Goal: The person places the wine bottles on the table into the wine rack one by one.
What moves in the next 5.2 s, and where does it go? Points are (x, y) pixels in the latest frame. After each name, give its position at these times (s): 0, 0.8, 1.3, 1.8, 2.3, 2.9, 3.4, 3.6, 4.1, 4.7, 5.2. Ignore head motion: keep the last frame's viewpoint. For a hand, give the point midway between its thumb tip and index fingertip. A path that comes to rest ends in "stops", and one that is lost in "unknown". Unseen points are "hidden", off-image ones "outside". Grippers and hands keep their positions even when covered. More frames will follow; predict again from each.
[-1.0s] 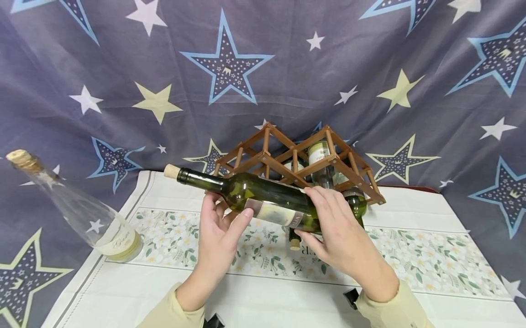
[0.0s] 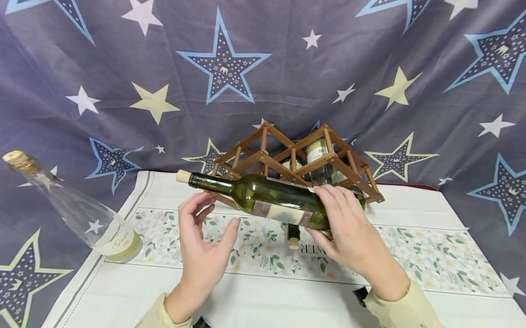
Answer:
green wine bottle: (267, 198) (267, 201) (266, 203) (263, 207) (262, 211) (261, 215) (260, 218) (259, 219) (255, 221) (250, 223) (244, 225)
left hand: (216, 206) (210, 206) (213, 203) (219, 202) (220, 204) (221, 208) (222, 213) (222, 214) (217, 217) (214, 221) (210, 226)
right hand: (305, 208) (306, 208) (306, 210) (304, 212) (302, 215) (300, 218) (300, 221) (299, 221) (298, 221) (298, 218) (297, 217)

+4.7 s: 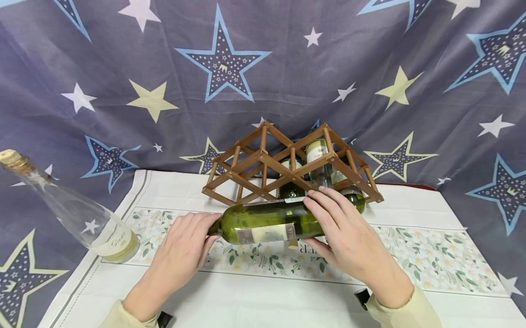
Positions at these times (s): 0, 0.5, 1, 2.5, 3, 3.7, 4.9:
green wine bottle: (250, 223) (244, 225) (237, 226) (228, 222) (226, 222) (227, 223) (230, 219)
left hand: (213, 222) (209, 226) (203, 231) (193, 237) (193, 238) (195, 240) (206, 244)

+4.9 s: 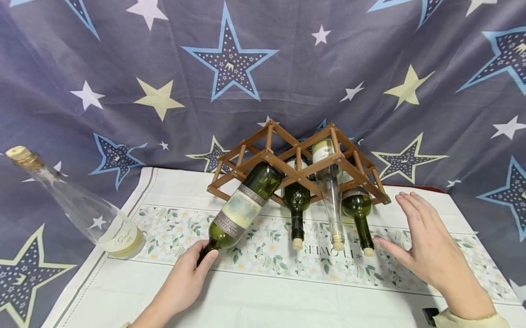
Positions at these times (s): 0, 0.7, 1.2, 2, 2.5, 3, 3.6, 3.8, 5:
green wine bottle: (234, 218) (242, 221) (247, 224) (250, 222) (254, 218) (256, 213) (260, 203) (261, 200) (265, 188)
left hand: (211, 243) (223, 256) (230, 261) (237, 262) (240, 259) (244, 254) (249, 242) (251, 239) (258, 222)

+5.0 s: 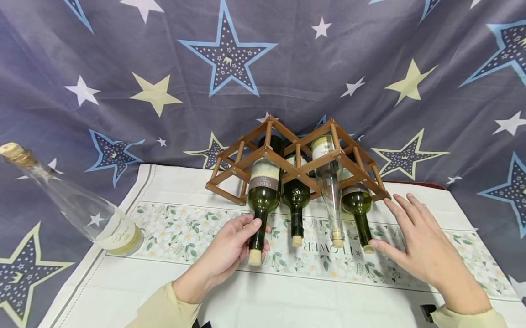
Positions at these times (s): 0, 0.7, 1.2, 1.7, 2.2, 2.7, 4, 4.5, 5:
green wine bottle: (264, 185) (265, 179) (265, 175) (266, 172) (266, 169) (267, 167) stops
left hand: (257, 220) (258, 213) (259, 207) (261, 204) (260, 199) (261, 195) (261, 189) (254, 191) (241, 191)

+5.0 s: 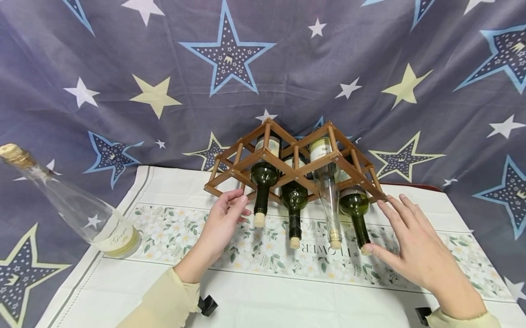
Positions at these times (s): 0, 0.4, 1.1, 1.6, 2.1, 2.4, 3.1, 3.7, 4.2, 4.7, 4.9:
left hand: (239, 193) (232, 196) (212, 201) (193, 204) (165, 207) (153, 208) (100, 212) (79, 211) (86, 208) (92, 209) (92, 209)

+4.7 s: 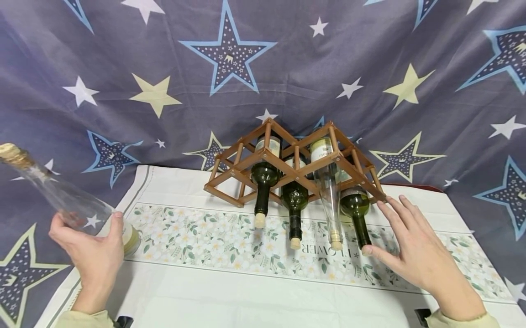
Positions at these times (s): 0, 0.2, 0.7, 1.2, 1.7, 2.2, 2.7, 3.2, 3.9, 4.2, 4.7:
tall clear wine bottle: (81, 210) (80, 209) (81, 209) (82, 209) (85, 202) (84, 197) (84, 191) (88, 180) (99, 172) (103, 168) (115, 165)
left hand: (91, 210) (91, 209) (91, 210) (93, 208) (96, 202) (96, 197) (101, 190) (109, 182) (123, 174) (128, 171) (136, 166)

